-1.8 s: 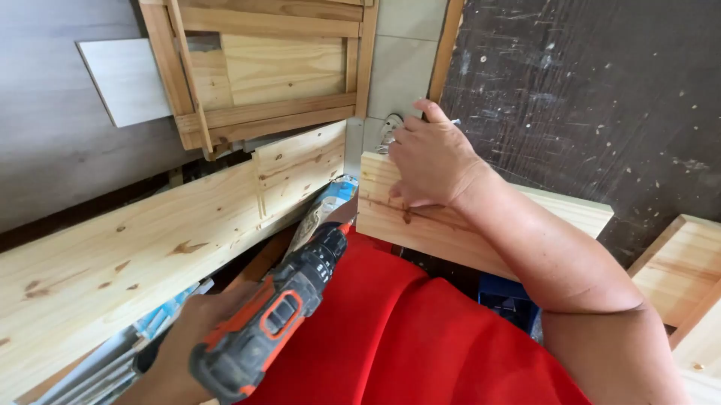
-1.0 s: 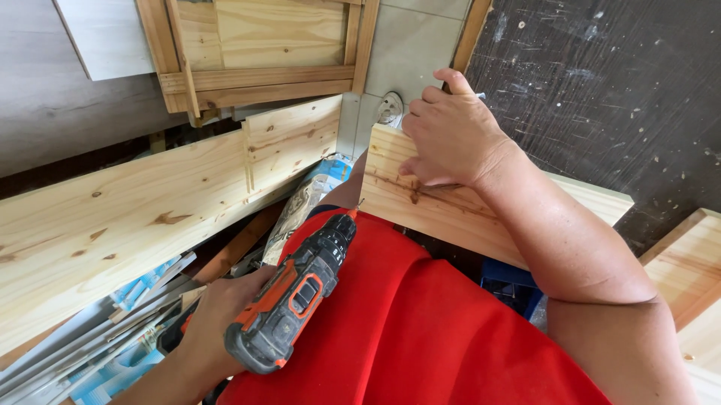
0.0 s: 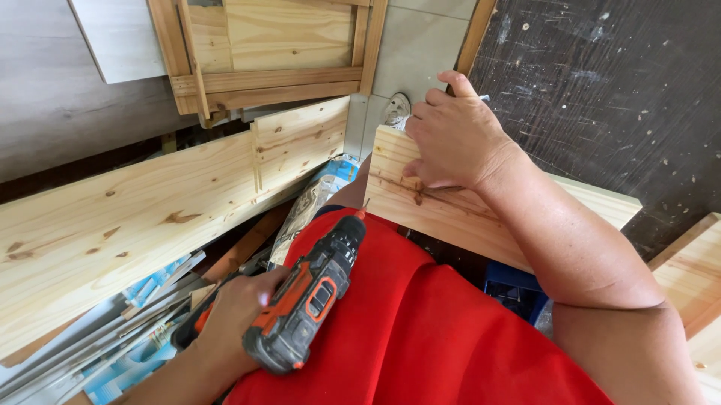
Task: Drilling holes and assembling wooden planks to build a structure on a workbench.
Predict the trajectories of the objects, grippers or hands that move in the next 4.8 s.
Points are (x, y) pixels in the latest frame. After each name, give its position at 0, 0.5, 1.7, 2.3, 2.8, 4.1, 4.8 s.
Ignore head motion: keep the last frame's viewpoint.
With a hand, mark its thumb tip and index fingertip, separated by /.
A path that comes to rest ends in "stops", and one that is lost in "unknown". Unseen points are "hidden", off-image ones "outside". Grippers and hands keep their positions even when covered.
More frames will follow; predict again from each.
orange and black cordless drill: (306, 297) (309, 295) (311, 285) (309, 283) (309, 282) (313, 285) (226, 299)
pine plank with a large brown knot: (496, 210) (498, 211) (499, 210) (499, 210) (498, 210) (494, 210) (425, 181)
left hand: (303, 302)/(303, 293) (309, 305)/(303, 298) (303, 298)/(304, 285) (305, 293)/(306, 284) (308, 295)/(305, 287) (311, 302)/(299, 294) (229, 334)/(247, 315)
right hand: (403, 173)/(431, 137) (404, 174)/(429, 137) (405, 175)/(431, 139) (404, 174)/(430, 139) (405, 174)/(428, 139) (403, 177)/(427, 140) (386, 135)/(420, 135)

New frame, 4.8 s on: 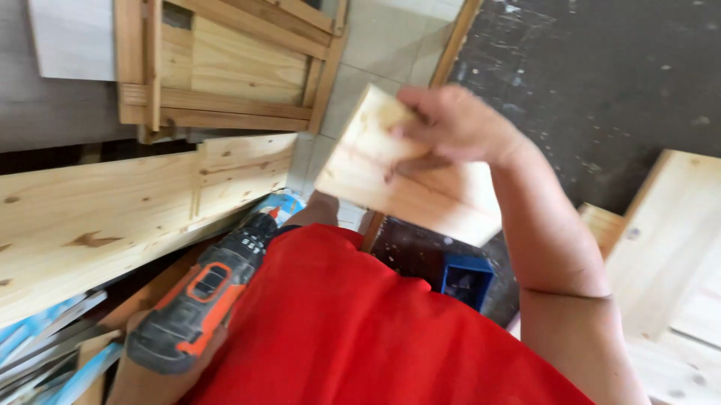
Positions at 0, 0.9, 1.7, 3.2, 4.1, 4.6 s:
orange and black cordless drill: (205, 292) (225, 269) (263, 265) (313, 220) (323, 202) (324, 204)
pine plank with a large brown knot: (411, 174) (450, 174) (453, 188) (458, 195) stops
left hand: (206, 331)/(228, 309) (235, 302)/(222, 307) (241, 267)/(243, 260) (307, 260)/(300, 221) (307, 225)/(304, 206) (309, 226)/(306, 213)
right hand: (393, 129)/(418, 131) (509, 226)/(509, 221) (409, 208)/(442, 135) (393, 143)/(407, 142) (390, 169)/(399, 142) (388, 172)/(399, 142)

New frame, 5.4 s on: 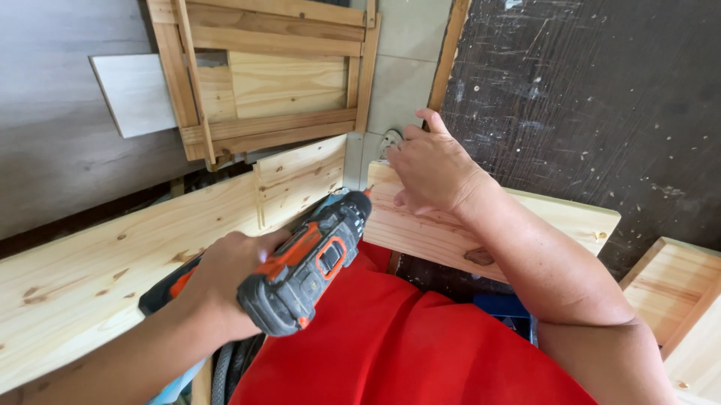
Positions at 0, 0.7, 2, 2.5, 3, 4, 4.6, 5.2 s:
orange and black cordless drill: (309, 261) (316, 257) (316, 255) (322, 248) (304, 283) (306, 331) (314, 325) (301, 337)
left hand: (296, 301)/(292, 275) (301, 292)/(297, 276) (301, 286)/(303, 269) (304, 278)/(302, 265) (290, 319)/(291, 282) (306, 345)/(307, 316) (311, 332)/(306, 324) (297, 348)/(297, 325)

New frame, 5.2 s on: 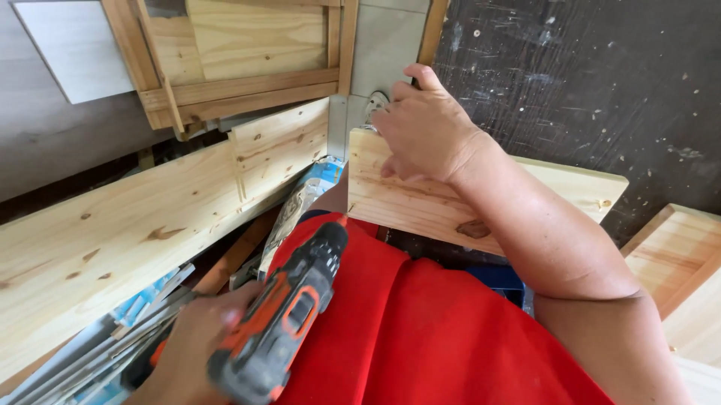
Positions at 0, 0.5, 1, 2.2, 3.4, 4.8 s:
orange and black cordless drill: (282, 315) (213, 290) (397, 267) (499, 226) stops
pine plank with a large brown knot: (482, 197) (438, 202) hidden (214, 343) outside outside
left hand: (276, 328)/(277, 303) (230, 317)/(229, 295) (372, 234)/(388, 223) (204, 311)/(195, 281) outside (506, 312)/(604, 306)
right hand: (382, 173)/(399, 134) (380, 147)/(405, 135) unknown

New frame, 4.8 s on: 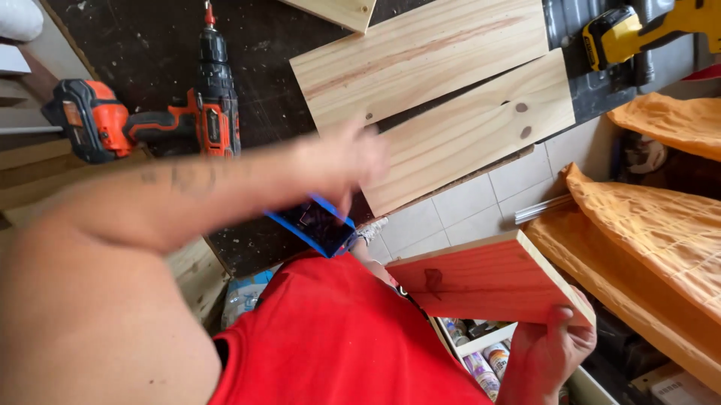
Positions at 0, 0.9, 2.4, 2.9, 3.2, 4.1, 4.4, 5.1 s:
pine plank with a large brown knot: (490, 281) (407, 363) (297, 156) (303, 156) (314, 155) (317, 141) (316, 137) (298, 138)
long pine plank with two dark round knots: (467, 133) (467, 133) (454, 128) (475, 168) (460, 186) (469, 178) (471, 177) (459, 198)
left hand: (340, 209)/(380, 151) (377, 372)/(383, 342) (306, 182)/(311, 191) (307, 174)/(314, 185) (307, 166)/(316, 172) (320, 155)/(331, 153) (322, 153)/(332, 151) (320, 178)/(331, 161)
right hand: (565, 311)/(563, 287) (517, 366)/(438, 296) (448, 182)/(404, 106) (452, 172)/(450, 183) (453, 196)/(440, 207) (444, 190)/(432, 196) (441, 189)/(434, 194) (357, 239)/(372, 216)

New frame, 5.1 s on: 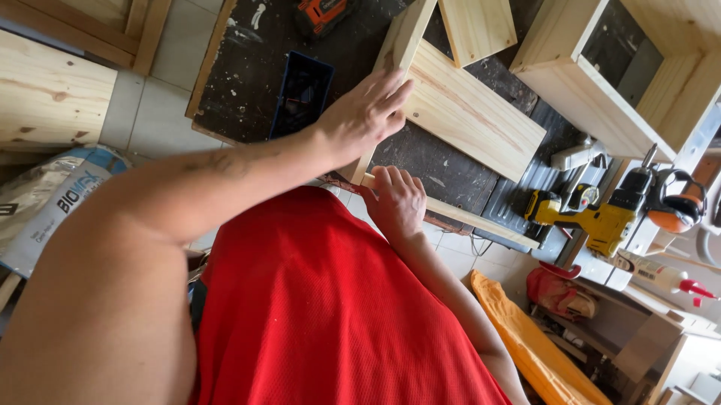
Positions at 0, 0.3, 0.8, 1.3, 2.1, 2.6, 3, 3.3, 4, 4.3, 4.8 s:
pine plank with a large brown knot: (386, 81) (381, 71) (379, 81) (385, 86) (380, 83) (381, 84) (383, 81) (388, 83) (392, 78) (393, 75) (398, 59)
long pine plank with two dark round knots: (448, 211) (440, 211) (443, 212) (438, 215) (429, 213) (430, 215) (431, 213) (436, 216) (441, 217) (444, 207) (451, 202)
left hand: (367, 122)/(388, 118) (339, 167)/(374, 152) (337, 167)/(362, 157) (349, 169)/(378, 162) (340, 170)/(371, 159) (340, 166)/(370, 159) (334, 171)/(368, 156) (339, 171)/(374, 156) (345, 172)/(377, 151) (343, 169)/(373, 148) (345, 153)/(369, 138)
right hand: (352, 186)/(376, 180) (353, 185)/(373, 179) (359, 184)/(375, 180) (355, 183)/(372, 179) (347, 177)/(366, 176) (347, 176)/(366, 174) (349, 176)/(367, 176) (349, 175)/(366, 174) (353, 178)/(370, 173) (403, 189)/(408, 185) (412, 184)/(408, 180)

